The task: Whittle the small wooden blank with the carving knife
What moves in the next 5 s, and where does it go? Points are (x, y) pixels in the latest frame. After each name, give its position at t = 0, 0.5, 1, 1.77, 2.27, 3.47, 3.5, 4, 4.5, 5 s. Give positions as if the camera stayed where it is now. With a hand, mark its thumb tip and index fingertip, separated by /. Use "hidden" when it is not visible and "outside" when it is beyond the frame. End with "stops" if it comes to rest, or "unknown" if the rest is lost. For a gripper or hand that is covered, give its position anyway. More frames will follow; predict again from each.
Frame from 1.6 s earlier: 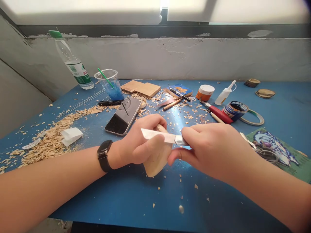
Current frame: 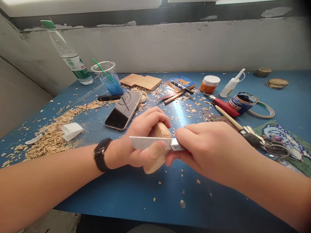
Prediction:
small oval wooden blank: (157, 148) (157, 151) (158, 149) (158, 151) (158, 152) (162, 139) (160, 140) (160, 136) (159, 138) (157, 141)
steel-bladed carving knife: (171, 144) (171, 145) (169, 144) (169, 148) (172, 139) (169, 134) (168, 134) (164, 141) (163, 139) (169, 134)
right hand: (168, 150)/(189, 151) (169, 153)/(190, 151) (178, 147)/(189, 154) (182, 153)/(191, 157) (171, 151)/(191, 151) (176, 140)/(182, 143) (177, 142)/(182, 143) (177, 141)/(181, 144) (183, 137)/(181, 140) (188, 139)/(189, 146)

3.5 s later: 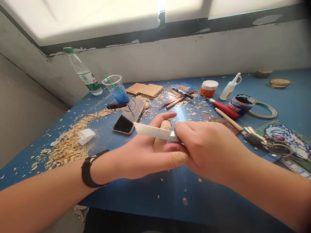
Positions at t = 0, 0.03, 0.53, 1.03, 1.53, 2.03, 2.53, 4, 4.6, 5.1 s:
small oval wooden blank: (162, 138) (161, 139) (162, 137) (161, 139) (159, 142) (163, 132) (168, 137) (166, 130) (168, 134) (170, 137)
steel-bladed carving knife: (170, 135) (169, 135) (166, 142) (166, 141) (171, 136) (168, 138) (176, 142) (175, 135) (172, 140) (176, 143)
left hand: (191, 157)/(184, 119) (190, 157)/(184, 119) (184, 155)/(183, 118) unknown
right hand: (177, 141)/(183, 143) (178, 143)/(182, 144) (177, 142)/(182, 144) (183, 138)/(182, 141) (188, 140)/(189, 146) (180, 144)/(187, 143) (197, 144)/(193, 145) (197, 140)/(196, 143) (188, 146)/(192, 146) (203, 148)/(202, 151)

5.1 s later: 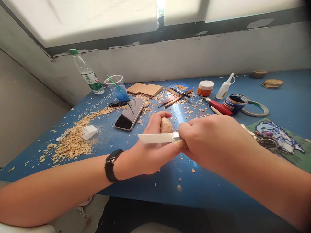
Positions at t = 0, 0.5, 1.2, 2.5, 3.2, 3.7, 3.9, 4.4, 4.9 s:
small oval wooden blank: (166, 131) (159, 132) (162, 127) (158, 127) (154, 130) (158, 123) (155, 126) (150, 127) (150, 122)
steel-bladed carving knife: (173, 137) (175, 127) (168, 133) (161, 133) (164, 127) (162, 128) (160, 130) (161, 121) (157, 127)
left hand: (188, 144)/(172, 119) (184, 132)/(162, 116) (185, 138)/(173, 120) (175, 144)/(170, 116) (177, 135)/(167, 117) (176, 135)/(171, 115) (175, 137)/(176, 122) (173, 129)/(166, 116) (168, 130)/(161, 131)
right hand: (196, 141)/(195, 144) (189, 136)/(191, 143) (187, 137)/(188, 141) (177, 133)/(175, 134) (175, 134)/(178, 138) (167, 134)/(175, 133) (174, 128)/(173, 129) (171, 127)/(175, 130) (174, 126)/(173, 129)

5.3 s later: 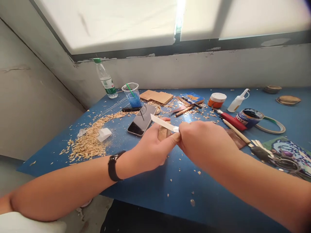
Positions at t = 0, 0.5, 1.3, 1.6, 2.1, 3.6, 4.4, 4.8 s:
small oval wooden blank: (164, 133) (171, 134) (173, 135) (173, 141) (172, 138) (169, 138) (172, 140) (176, 141)
steel-bladed carving knife: (174, 129) (175, 141) (178, 141) (181, 135) (179, 132) (176, 132) (179, 134) (183, 134)
left hand: (183, 131)/(174, 122) (188, 144)/(180, 148) (197, 148)/(190, 144) (202, 144)/(187, 128) (196, 141)/(185, 125) (190, 138)/(181, 139) (197, 141)/(184, 143) (195, 139)/(183, 144)
right hand: (189, 136)/(190, 141) (195, 141)/(192, 144) (201, 144)/(199, 148) (205, 143)/(201, 148) (197, 141)/(197, 143) (182, 138)/(189, 139) (193, 138)/(194, 139) (208, 141)/(204, 145)

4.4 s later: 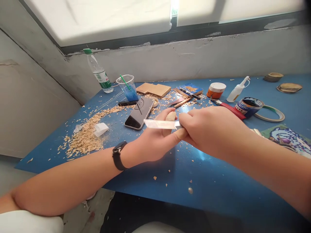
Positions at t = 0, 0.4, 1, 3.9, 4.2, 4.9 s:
small oval wooden blank: (168, 131) (172, 131) (170, 132) (168, 137) (167, 138) (167, 139)
steel-bladed carving knife: (175, 125) (179, 125) (179, 124) (179, 132) (181, 130) (184, 125)
left hand: (192, 130)/(179, 133) (191, 128)/(178, 134) (192, 135)/(188, 127) (177, 124)/(177, 123) unknown
right hand: (189, 129)/(190, 130) (204, 131)/(200, 135) (184, 128)/(194, 129) (188, 140)/(193, 140) unknown

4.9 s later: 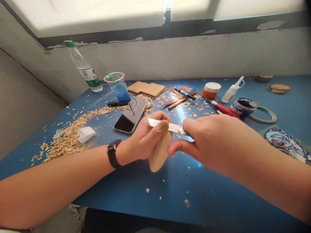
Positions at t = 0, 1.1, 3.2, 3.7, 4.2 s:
steel-bladed carving knife: (179, 129) (176, 140) (171, 144) stops
left hand: (169, 121)/(169, 129) (168, 131)/(172, 130) unknown
right hand: (171, 145)/(194, 140) (180, 147)/(190, 148) (179, 147)/(184, 150) (174, 150)/(188, 149) (184, 149)/(187, 152)

